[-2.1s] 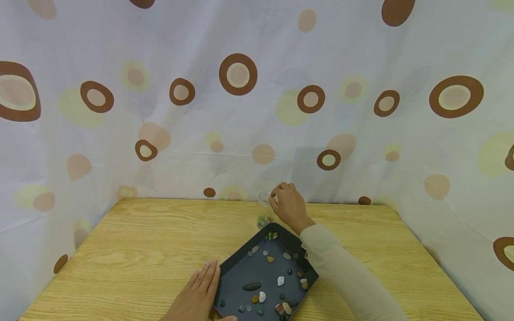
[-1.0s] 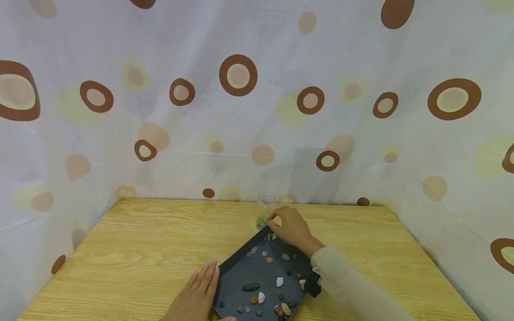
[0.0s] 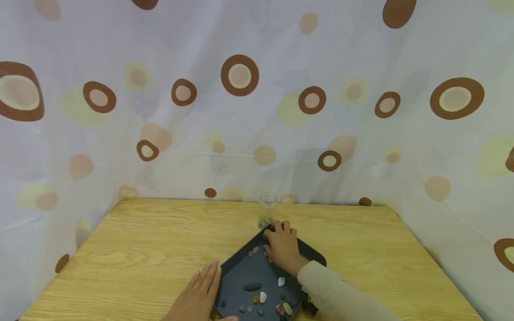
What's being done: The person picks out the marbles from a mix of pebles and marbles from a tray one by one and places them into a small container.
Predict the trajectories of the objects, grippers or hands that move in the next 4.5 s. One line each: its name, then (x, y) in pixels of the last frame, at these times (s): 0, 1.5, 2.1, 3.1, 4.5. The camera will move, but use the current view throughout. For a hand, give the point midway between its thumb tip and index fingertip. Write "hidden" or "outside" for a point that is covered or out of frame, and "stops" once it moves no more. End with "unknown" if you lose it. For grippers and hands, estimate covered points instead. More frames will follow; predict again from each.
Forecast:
dark green glass marble: hidden hidden (264, 228) (269, 196) hidden
right hand: (270, 239) (268, 240) (270, 229) (274, 195) (276, 201)

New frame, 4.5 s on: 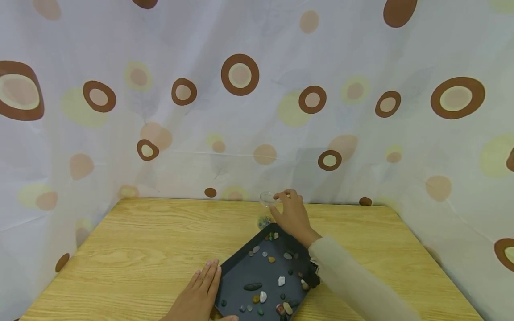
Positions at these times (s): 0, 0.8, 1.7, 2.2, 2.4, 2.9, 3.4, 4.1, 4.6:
yellow-green glass marble: (271, 238) (271, 238) hidden hidden hidden hidden (273, 208) (271, 195) (272, 197)
right hand: (276, 201) (277, 234) (276, 236) (276, 237) (277, 238) (278, 240) (277, 210) (275, 195) (276, 197)

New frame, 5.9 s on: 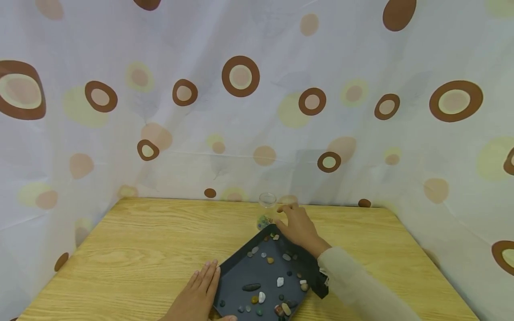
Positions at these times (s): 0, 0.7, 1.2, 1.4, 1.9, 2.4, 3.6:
green glass marble: (272, 235) (272, 235) hidden hidden hidden hidden (271, 193)
right hand: (280, 214) (276, 233) (278, 234) (278, 234) (278, 235) (280, 236) (275, 193)

